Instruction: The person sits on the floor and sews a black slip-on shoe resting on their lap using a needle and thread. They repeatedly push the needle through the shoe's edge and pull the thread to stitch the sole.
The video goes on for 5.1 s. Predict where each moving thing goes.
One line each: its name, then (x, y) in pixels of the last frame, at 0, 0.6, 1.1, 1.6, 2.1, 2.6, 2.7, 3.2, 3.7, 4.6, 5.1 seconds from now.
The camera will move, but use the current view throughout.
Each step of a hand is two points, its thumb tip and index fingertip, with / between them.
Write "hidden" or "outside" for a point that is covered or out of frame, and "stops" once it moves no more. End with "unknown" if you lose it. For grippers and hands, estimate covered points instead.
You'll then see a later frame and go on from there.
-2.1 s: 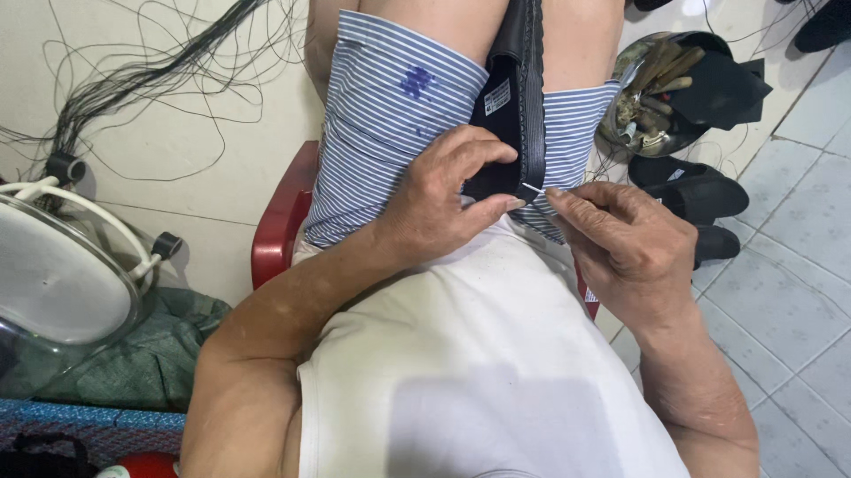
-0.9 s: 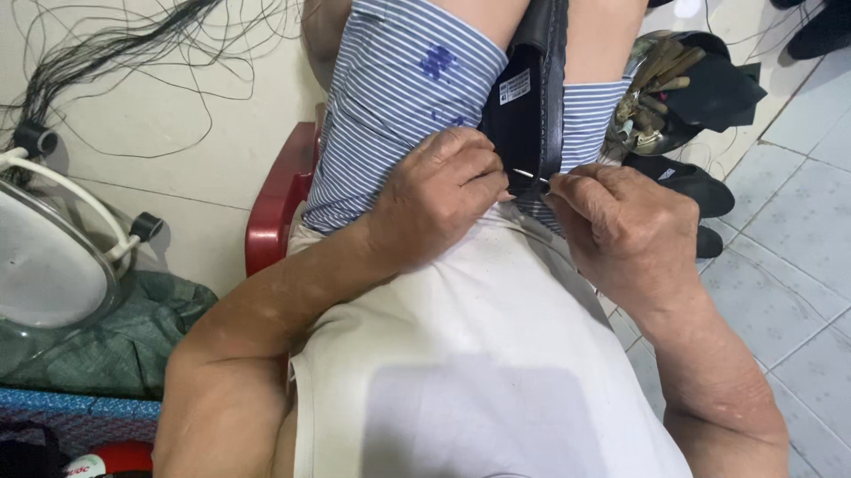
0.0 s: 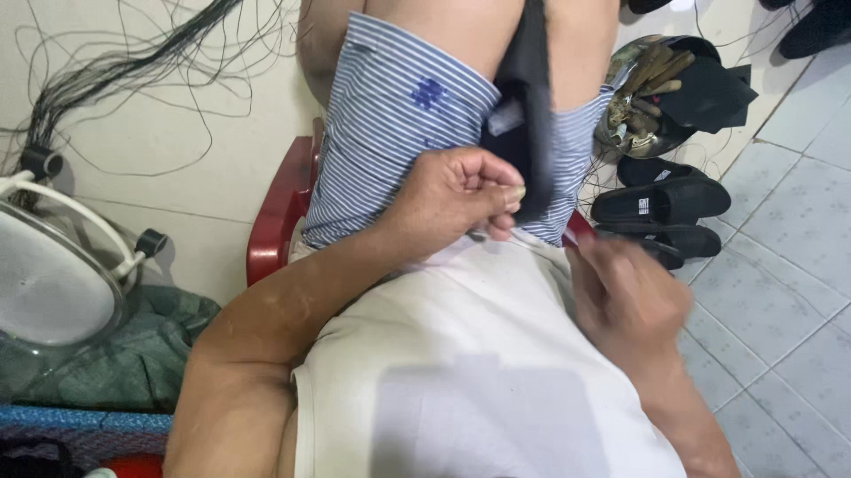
black slide sandal: (521, 109) (519, 96) (519, 96) (519, 96) (519, 96) (519, 96) (519, 96) (520, 93) (515, 122) (504, 170) (508, 162)
wooden-handled stitching awl: (593, 258) (580, 249) (643, 212) (703, 139) (674, 182) (610, 176) (588, 176) (568, 186) (556, 243) (557, 302) (539, 293)
black stitching thread: (527, 208) (524, 232) (533, 219) (531, 229) (555, 193) (525, 206) (521, 203) (515, 158) (519, 220) (368, 212) (369, 241)
left hand: (516, 194)/(520, 179) (523, 184)/(524, 194) (501, 203)/(499, 212) (493, 194)/(493, 213) (406, 160)/(376, 76) (479, 142)/(477, 178) (497, 148)/(489, 183) (507, 144)/(500, 179) (515, 217)/(496, 239) (228, 172)/(207, 169) (494, 272)/(494, 246)
right hand: (580, 254)/(580, 250) (535, 261)/(547, 269) (601, 236)/(580, 220) (641, 127)/(648, 139) (628, 168)/(625, 168) (601, 178)/(577, 196) (583, 178)/(568, 198) (531, 157)/(537, 186) (518, 220)/(523, 239) (544, 292)/(548, 269) (525, 287)/(525, 281)

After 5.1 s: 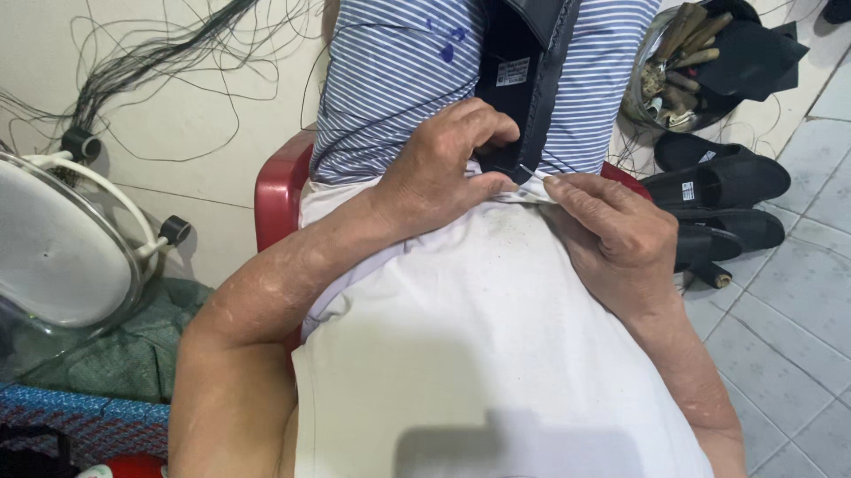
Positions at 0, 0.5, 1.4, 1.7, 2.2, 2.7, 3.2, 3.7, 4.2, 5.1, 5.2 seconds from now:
wooden-handled stitching awl: (566, 200) (571, 200) (553, 184) (552, 185) (601, 259) (574, 194) (630, 221) (633, 173) (769, 89) (632, 132) (614, 143)
black stitching thread: (372, 130) (372, 130) (497, 164) (496, 150) (542, 201) (524, 177) (539, 198) (523, 186) (547, 174) (509, 181) (505, 180)
left hand: (514, 186)/(512, 141) (521, 186)/(520, 141) (491, 167)/(494, 170) (490, 144)/(500, 128) (522, 158)/(523, 142) (501, 156)/(506, 161) (488, 166)/(488, 176) (492, 179)/(489, 193) (470, 152)/(465, 172) (476, 136)/(478, 160) (480, 148)/(477, 173)
right hand: (550, 199)/(549, 184) (577, 192)/(560, 180) (540, 176)/(541, 177) (537, 180)/(537, 173) (581, 245)/(582, 229) (517, 190)/(525, 182) (575, 244)/(573, 237) (576, 210)/(557, 191) (735, 62)/(724, 83) (596, 141)/(587, 164) (578, 146)/(586, 172)

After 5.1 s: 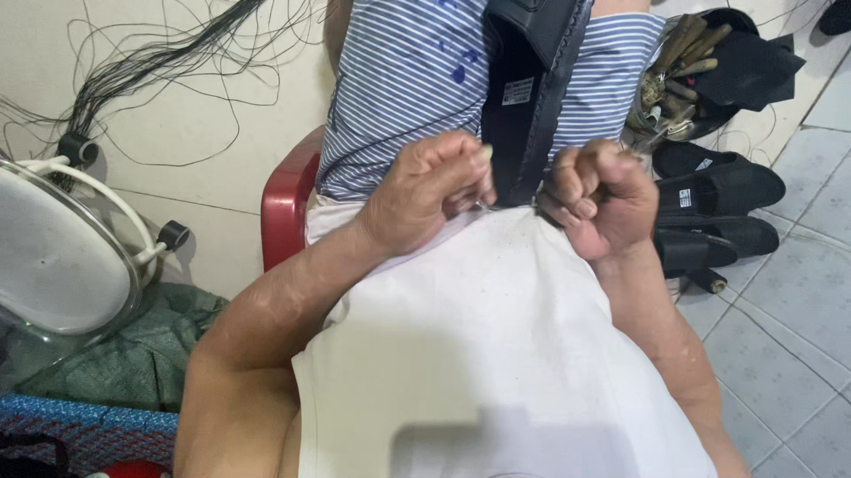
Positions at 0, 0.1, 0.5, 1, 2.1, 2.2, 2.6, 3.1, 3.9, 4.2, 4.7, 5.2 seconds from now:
black slide sandal: (532, 69) (532, 69) (532, 69) (532, 69) (526, 76) (526, 75) (514, 71) (535, 65) stops
wooden-handled stitching awl: (636, 157) (617, 166) (609, 203) (566, 206) (554, 197) (555, 194) (566, 195) (590, 216) (635, 236) (602, 216) (632, 254) (623, 191)
black stitching thread: (516, 204) (512, 203) (510, 200) (451, 173) hidden hidden (505, 167) (533, 189) (554, 202) (547, 198) (557, 220) (527, 201)
left hand: (484, 160)/(486, 183) (487, 170)/(483, 194) (475, 184)/(488, 177) (437, 165)/(423, 123) (515, 202)/(516, 157) (513, 201)/(509, 162) (486, 157)/(505, 149) (513, 190)/(527, 177) (520, 152)/(517, 173) (508, 150)/(505, 174) (525, 165)/(523, 184) (506, 193)/(501, 209)
right hand: (600, 164)/(591, 186) (582, 168)/(589, 192) (591, 204)/(575, 186) (559, 213)/(559, 198) (536, 194)/(532, 186) (547, 192)/(540, 188) (559, 190)/(546, 178) (582, 214)/(576, 209) (568, 239)/(576, 227) (538, 203)/(554, 174) (562, 263)/(576, 266) (562, 221)/(549, 199)

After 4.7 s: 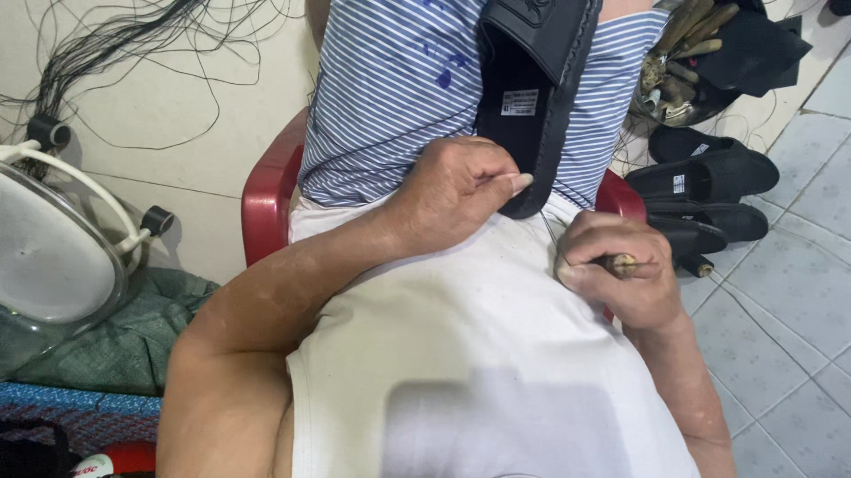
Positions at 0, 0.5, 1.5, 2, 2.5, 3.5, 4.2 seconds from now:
wooden-handled stitching awl: (622, 266) (617, 204) (623, 189) (631, 184) (563, 212) (568, 206) (559, 198)
black stitching thread: (548, 228) (518, 211) (561, 176) (538, 189) (421, 180) hidden (500, 173)
left hand: (517, 171)/(515, 190) (497, 205)/(491, 220) (499, 212)/(497, 219) (509, 178)/(527, 186) (253, 98)/(222, 90) (520, 201)/(519, 150) (475, 160)/(495, 155)
right hand: (551, 273)/(565, 274) (553, 231)/(541, 208) (595, 189)/(567, 164) (580, 176)/(577, 203) (554, 220)/(557, 204) (574, 187)/(554, 190) (557, 194)/(549, 191)

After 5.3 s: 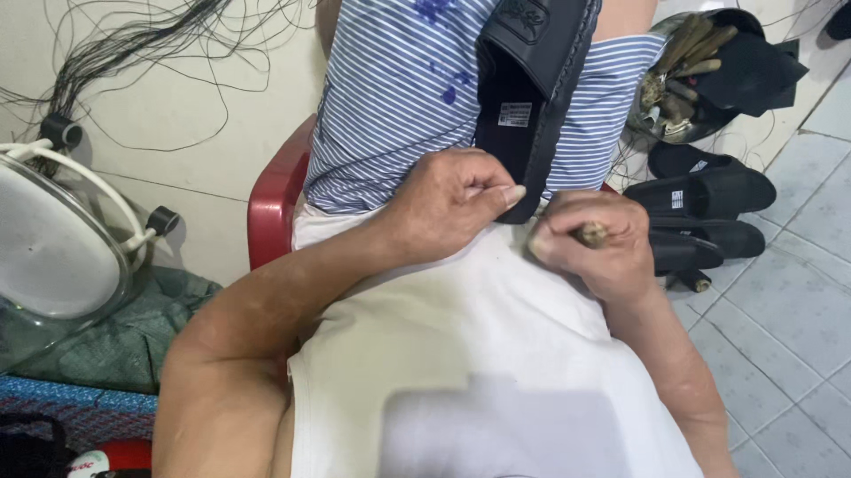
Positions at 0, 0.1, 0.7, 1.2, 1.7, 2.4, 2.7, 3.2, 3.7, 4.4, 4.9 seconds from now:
black slide sandal: (528, 90) (528, 90) (528, 90) (528, 90) (528, 90) (528, 90) (528, 90) (531, 88) (530, 88) (519, 73) (540, 80)
wooden-handled stitching awl: (592, 235) (608, 263) (582, 216) (819, 134) (649, 183) (604, 213) (563, 211) (583, 210) (568, 203) (565, 197) (594, 231)
black stitching thread: (537, 219) (545, 225) (513, 207) (589, 192) (555, 196) (460, 176) (430, 182) hidden hidden (505, 166) (535, 190)
left hand: (514, 189)/(516, 194) (518, 182)/(517, 196) (504, 211)/(502, 225) (324, 91)/(304, 145) (491, 192)/(509, 209) (378, 139)/(403, 142) (287, 103)/(268, 96) (524, 215)/(523, 159) (518, 211)/(520, 156) (480, 153)/(496, 151) (507, 187)/(518, 169)
right hand: (527, 243)/(540, 248) (542, 272)/(558, 276) (526, 227)/(515, 204) (782, 117)/(786, 119) (620, 189)/(591, 168) (591, 233)/(586, 195) (557, 216)/(557, 202) (584, 207)/(568, 200) (575, 195)/(550, 195) (555, 194)/(549, 184) (583, 237)/(581, 226)

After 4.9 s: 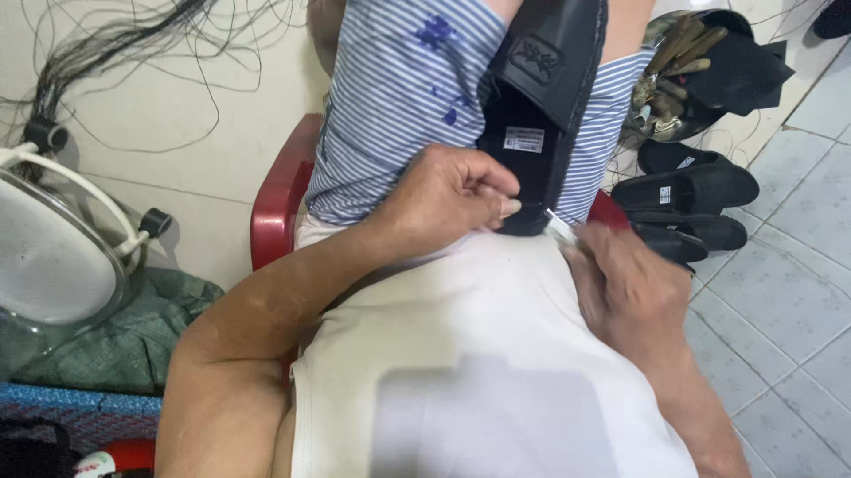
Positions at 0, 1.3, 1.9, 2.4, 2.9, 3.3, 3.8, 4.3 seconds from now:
wooden-handled stitching awl: (588, 247) (590, 219) (681, 199) (636, 175) (605, 238) (575, 223) (591, 228) (558, 207)
black stitching thread: (532, 207) (525, 213) (573, 208) (531, 208) (438, 183) (474, 203) (491, 196) (506, 190)
left hand: (505, 205)/(515, 188) (516, 216)/(512, 230) (438, 184)/(429, 110) (497, 182)/(494, 206) (334, 120)/(345, 136) (481, 204)/(469, 159) (524, 226)/(528, 169) (506, 202)/(503, 178)
right hand: (577, 253)/(575, 242) (544, 200)/(542, 186) (642, 176)/(629, 190) (598, 180)/(601, 199) (590, 232)/(592, 203) (568, 225)/(567, 211) (614, 216)/(579, 208) (548, 194)/(546, 201)

